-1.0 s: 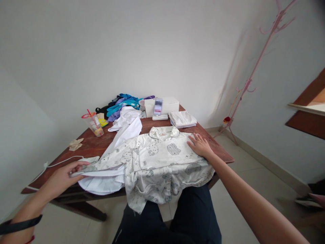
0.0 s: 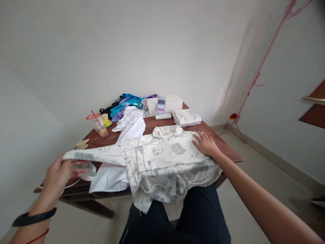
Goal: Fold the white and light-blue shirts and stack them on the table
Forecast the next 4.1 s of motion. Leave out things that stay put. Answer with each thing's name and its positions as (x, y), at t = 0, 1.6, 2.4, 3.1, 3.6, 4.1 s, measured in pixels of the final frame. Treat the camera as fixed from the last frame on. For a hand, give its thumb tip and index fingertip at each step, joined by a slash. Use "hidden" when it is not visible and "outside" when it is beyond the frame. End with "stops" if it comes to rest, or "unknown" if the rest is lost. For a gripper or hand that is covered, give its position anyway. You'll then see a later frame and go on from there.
left hand: (77, 156)/(77, 153) (126, 132)/(120, 111) (183, 170)/(187, 157) (177, 166)/(171, 160) (164, 162)/(160, 162) (153, 179)/(165, 173)
right hand: (193, 141)/(194, 135) (191, 140)/(191, 133) (175, 144)/(178, 148) (203, 132)/(205, 133) (208, 143)/(207, 144) unknown

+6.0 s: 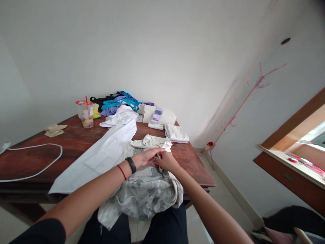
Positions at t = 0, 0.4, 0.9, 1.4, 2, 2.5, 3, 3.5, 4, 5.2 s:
white shirt with grey cartoon print: (145, 178) (144, 178) (146, 180) (146, 179) (148, 177) (144, 174) (148, 172) (154, 170) (155, 168) (163, 172)
left hand: (166, 150)/(166, 156) (166, 155)/(162, 156) (169, 147)/(170, 149) (163, 149)/(165, 151) (163, 156)/(157, 145) (161, 194)/(165, 181) (151, 190)/(159, 185) (141, 162)/(143, 157) (141, 144)/(136, 137) (173, 146)/(167, 129)
right hand: (157, 159)/(159, 161) (154, 167)/(160, 165) (175, 190)/(175, 190) (165, 178)/(162, 178) (160, 155)/(159, 148) (159, 152)/(159, 146) (157, 147)/(156, 142) (156, 139)/(155, 136) (158, 146)/(155, 145) (165, 141)/(162, 141)

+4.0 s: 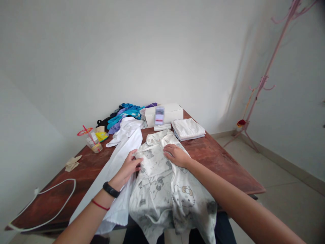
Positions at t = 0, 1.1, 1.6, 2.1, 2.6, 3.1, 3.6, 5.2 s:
white shirt with grey cartoon print: (168, 182) (178, 186) (183, 188) (180, 173) (182, 177) (181, 174) (179, 175) (179, 181)
left hand: (144, 158)/(139, 150) (180, 150)/(169, 131) (174, 223)/(171, 199) unknown
right hand: (165, 154)/(162, 153) (171, 146)/(168, 147) (171, 148)/(170, 146) (169, 137)/(168, 136) (173, 137)/(176, 141) (175, 145)/(178, 147) (191, 186)/(197, 193) (210, 211)/(205, 211)

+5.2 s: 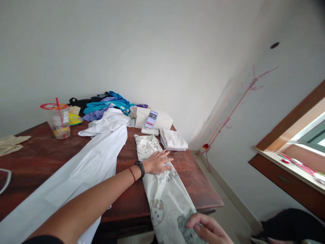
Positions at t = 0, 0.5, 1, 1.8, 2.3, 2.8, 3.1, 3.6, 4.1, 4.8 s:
white shirt with grey cartoon print: (164, 190) (173, 194) (175, 208) (169, 233) (165, 215) (156, 192) (157, 191) (156, 192) (157, 194) (158, 194)
left hand: (171, 168)/(173, 159) outside/(187, 224) outside/(181, 229) unknown
right hand: (196, 222)/(188, 222) (196, 184)/(180, 180) (202, 204)/(180, 197) outside outside (171, 174)/(166, 177) (172, 175)/(166, 178) (170, 178)/(167, 182) (169, 180)/(171, 186) (178, 212)/(172, 187)

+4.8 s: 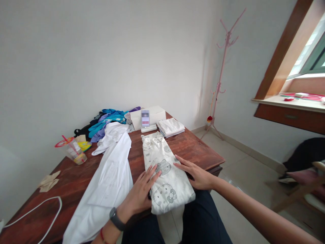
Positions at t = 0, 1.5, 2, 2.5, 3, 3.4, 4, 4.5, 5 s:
white shirt with grey cartoon print: (166, 174) (166, 183) (164, 169) (163, 166) (161, 166) (164, 165) (163, 166) stops
left hand: (155, 195)/(162, 172) (151, 198)/(164, 182) (156, 176)/(161, 177) (152, 166)/(146, 160) (164, 161)/(165, 149) (163, 163)/(160, 153) (163, 164)/(159, 154) (160, 165)/(159, 155) (160, 166)/(161, 157)
right hand: (185, 180)/(174, 165) (178, 193)/(170, 182) (171, 166)/(170, 165) (172, 158)/(173, 158) (165, 158)/(161, 148) (162, 160)/(160, 151) (161, 161)/(159, 153) (155, 159)/(154, 153) (151, 156)/(151, 150)

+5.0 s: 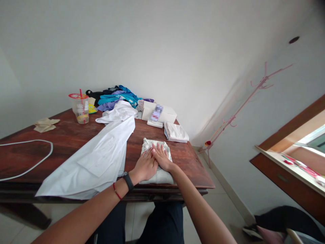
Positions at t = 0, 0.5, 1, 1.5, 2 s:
right hand: (153, 148)/(153, 143) (150, 152)/(151, 145) (151, 152)/(151, 146) (152, 153)/(151, 147) (161, 150)/(168, 159)

